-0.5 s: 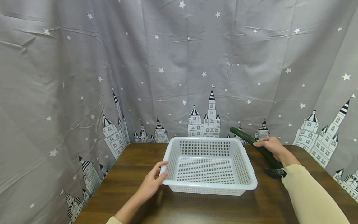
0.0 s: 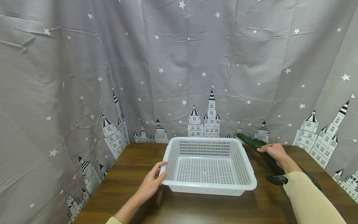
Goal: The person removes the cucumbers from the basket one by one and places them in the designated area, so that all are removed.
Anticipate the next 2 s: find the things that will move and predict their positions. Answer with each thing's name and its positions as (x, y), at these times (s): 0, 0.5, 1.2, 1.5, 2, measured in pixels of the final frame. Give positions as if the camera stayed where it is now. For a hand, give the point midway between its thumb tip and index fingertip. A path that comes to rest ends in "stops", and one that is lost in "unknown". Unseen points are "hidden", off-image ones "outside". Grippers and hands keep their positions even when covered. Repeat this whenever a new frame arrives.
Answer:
dark green cucumber: (262, 152) (266, 156) (268, 161) (269, 161) hidden
right hand: (252, 149) (253, 153) (253, 159) (255, 161) unknown

